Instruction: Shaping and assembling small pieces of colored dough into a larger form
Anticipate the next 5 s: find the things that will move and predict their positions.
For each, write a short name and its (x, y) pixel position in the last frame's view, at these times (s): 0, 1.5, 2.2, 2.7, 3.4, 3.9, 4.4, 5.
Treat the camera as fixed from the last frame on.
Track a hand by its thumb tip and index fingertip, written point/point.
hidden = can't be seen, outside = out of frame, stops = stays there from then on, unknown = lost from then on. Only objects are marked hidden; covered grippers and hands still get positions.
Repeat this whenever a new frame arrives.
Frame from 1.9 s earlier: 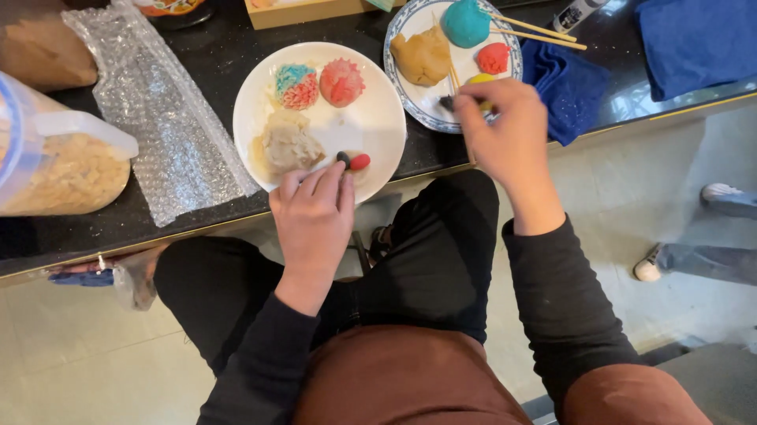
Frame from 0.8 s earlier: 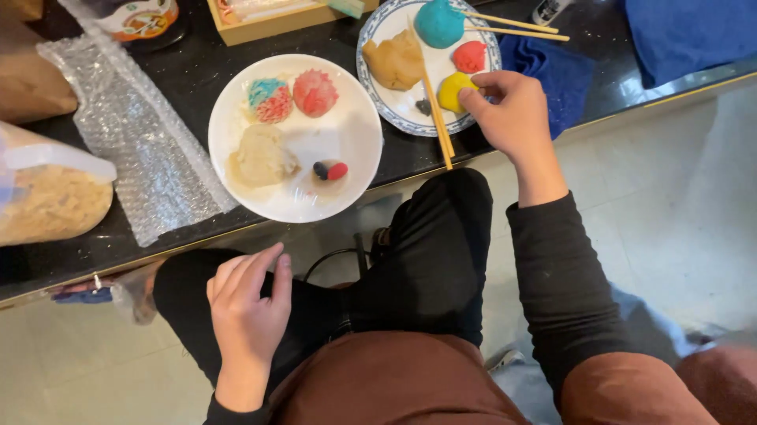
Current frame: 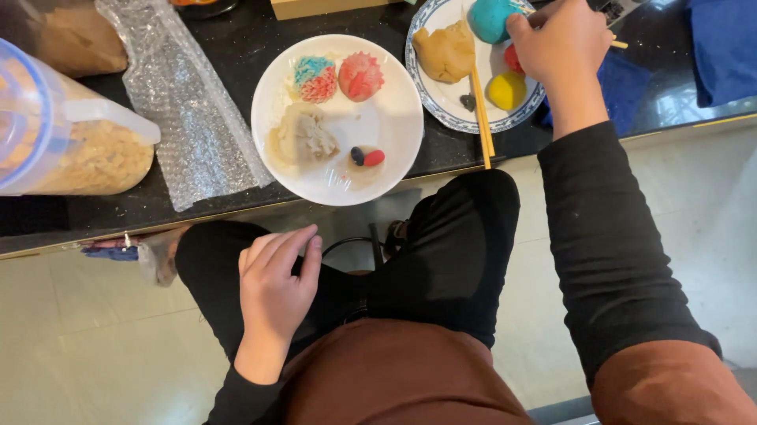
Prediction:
large yellow dough lump: (506, 91) (506, 91) (514, 93) (526, 87) (516, 91) (523, 88) (512, 90) (499, 92)
small yellow dough piece: hidden hidden hidden hidden (575, 84) (559, 82) (506, 65) (351, 133)
left hand: (312, 239)/(314, 230) (341, 235)/(345, 229) (472, 142)/(482, 111) (520, 106)/(531, 66) (513, 104)/(518, 67) (538, 92)/(537, 72) (498, 72)/(507, 52) (354, 138)/(340, 111)
right hand: (515, 16)/(530, 28) (528, 52)/(546, 59) (512, 102)/(524, 81) (550, 86)/(550, 65) (587, 74)/(581, 67) (570, 79)/(566, 74) (512, 67)/(510, 54) (364, 142)/(347, 113)

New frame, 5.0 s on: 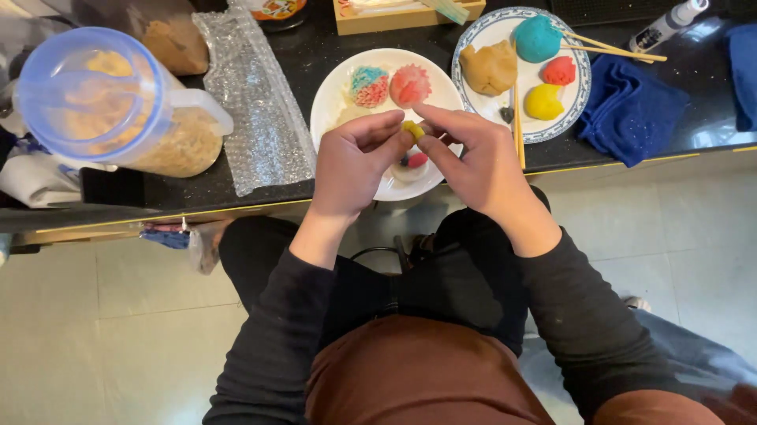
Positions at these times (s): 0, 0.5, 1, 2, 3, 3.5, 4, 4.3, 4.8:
small yellow dough piece: (412, 130) (394, 157) (400, 186) (380, 188) hidden hidden hidden hidden hidden
left hand: (413, 135)/(401, 112) (389, 166)/(385, 142) (399, 188)/(399, 172) (378, 192)/(383, 178) (312, 245)/(348, 219) (217, 241)/(295, 167) (254, 236)/(286, 176) (260, 253)/(321, 173) (295, 218)/(348, 169)
right hand: (423, 138)/(413, 111) (403, 164)/(401, 152) (417, 175)/(416, 167) (531, 120)/(533, 94) (301, 268)/(287, 187) (278, 317)/(268, 215) (242, 262)/(272, 187) (291, 346)/(260, 265) (296, 306)/(302, 211)

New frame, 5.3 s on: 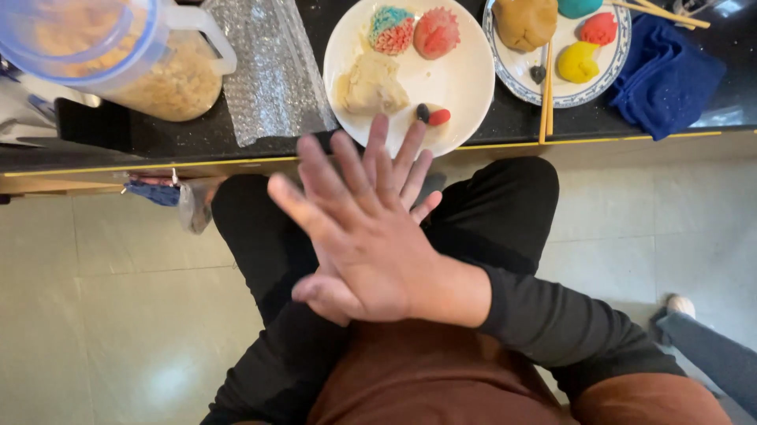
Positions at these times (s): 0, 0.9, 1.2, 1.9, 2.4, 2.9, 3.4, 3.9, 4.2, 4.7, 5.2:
small yellow dough piece: hidden (367, 238) (378, 225) (364, 226) (363, 227) (372, 234) (398, 221) (438, 173) (472, 137) (460, 125) (449, 123)
left hand: (288, 187)/(340, 100) (308, 151)/(393, 119) (346, 152)/(409, 134) (325, 158)/(369, 156) (322, 169)/(374, 168) (324, 175)/(380, 155) (389, 222)/(393, 205) (413, 200)/(406, 171) (429, 134)/(446, 111) (413, 129)/(450, 104) (413, 134)/(437, 93)
right hand: (299, 304)/(275, 190) (381, 237)/(374, 226) (381, 227)/(381, 208) (395, 254)/(383, 217) (391, 223)/(384, 211) (382, 232)/(389, 217) (401, 236)/(408, 207) (438, 183)/(444, 165) (470, 151)/(476, 128) (452, 138)/(457, 118) (443, 137)/(445, 116)

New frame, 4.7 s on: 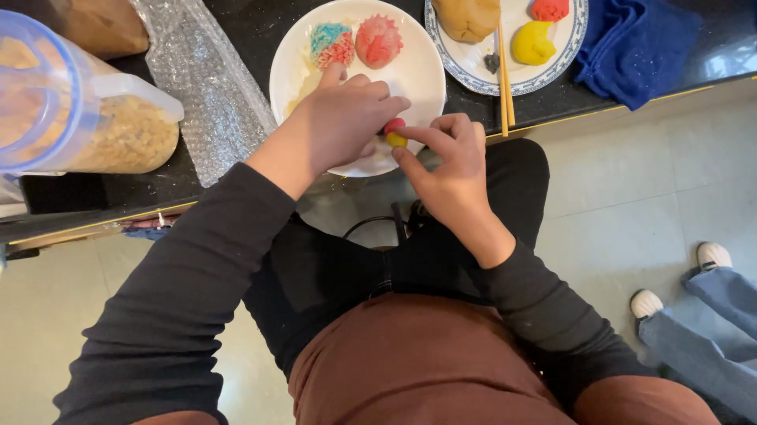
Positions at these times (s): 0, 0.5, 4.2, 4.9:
small teal dough piece: hidden hidden (419, 59) (381, 110)
left hand: (368, 140)/(400, 109) (366, 146)/(380, 104) (364, 191)/(359, 169) (395, 129)/(394, 117)
right hand: (400, 148)/(400, 128) (393, 147)/(390, 127) (432, 61)/(424, 43) (402, 124)/(391, 122)

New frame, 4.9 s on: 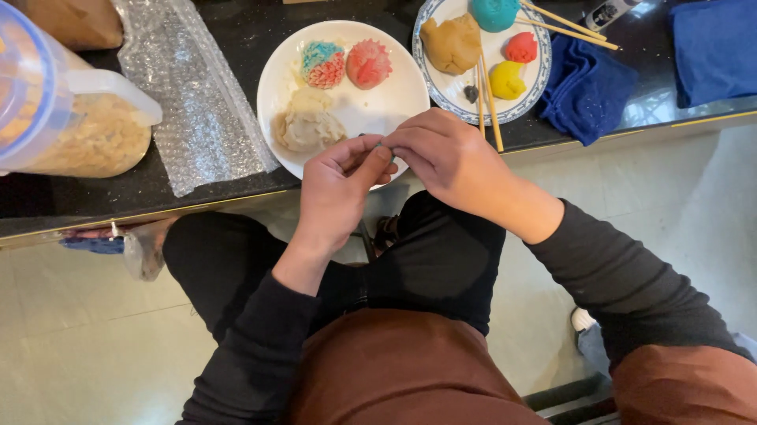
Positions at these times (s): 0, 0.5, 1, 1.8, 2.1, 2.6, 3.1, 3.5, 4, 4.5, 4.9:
small teal dough piece: (373, 130) (346, 159) (340, 167) (350, 208) hidden hidden hidden hidden (324, 217) (326, 200) (339, 195)
left hand: (386, 149)/(383, 137) (341, 158)/(343, 137) (339, 173)/(337, 151) (344, 203)/(348, 187) (332, 206)/(358, 204) (315, 194)/(352, 177) (240, 218)/(302, 169) (277, 280)/(267, 178) (292, 195)/(324, 183) (314, 203)/(328, 170) (339, 205)/(338, 171)

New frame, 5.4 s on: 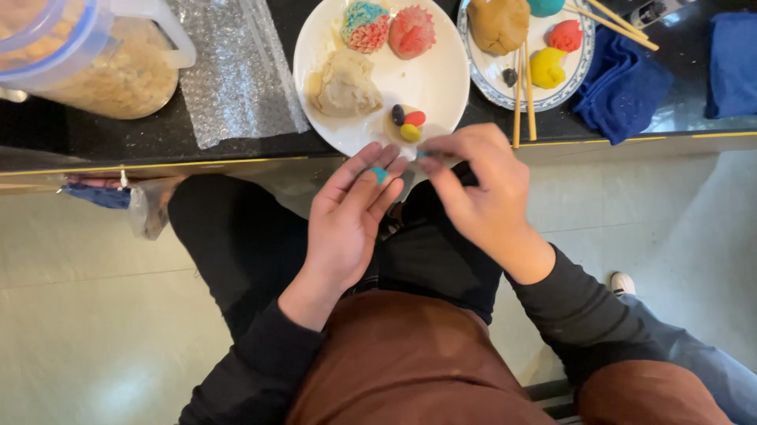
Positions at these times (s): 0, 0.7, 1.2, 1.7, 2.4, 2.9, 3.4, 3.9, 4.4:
small teal dough piece: (377, 175) (371, 179) hidden hidden hidden hidden hidden hidden (360, 272)
left hand: (374, 175)/(379, 145) (361, 167)/(375, 172) (360, 207)/(386, 167) (288, 189)/(362, 149) (316, 176)/(385, 127) (296, 182)/(361, 125) (318, 190)/(400, 144) (264, 186)/(341, 124) (306, 181)/(376, 130)
right hand: (418, 152)/(424, 144) outside (349, 223)/(325, 134) (344, 299)/(320, 202) (338, 245)/(329, 155) (291, 382)/(246, 275) (391, 328)/(327, 200) (310, 351)/(266, 237) (334, 334)/(277, 200)

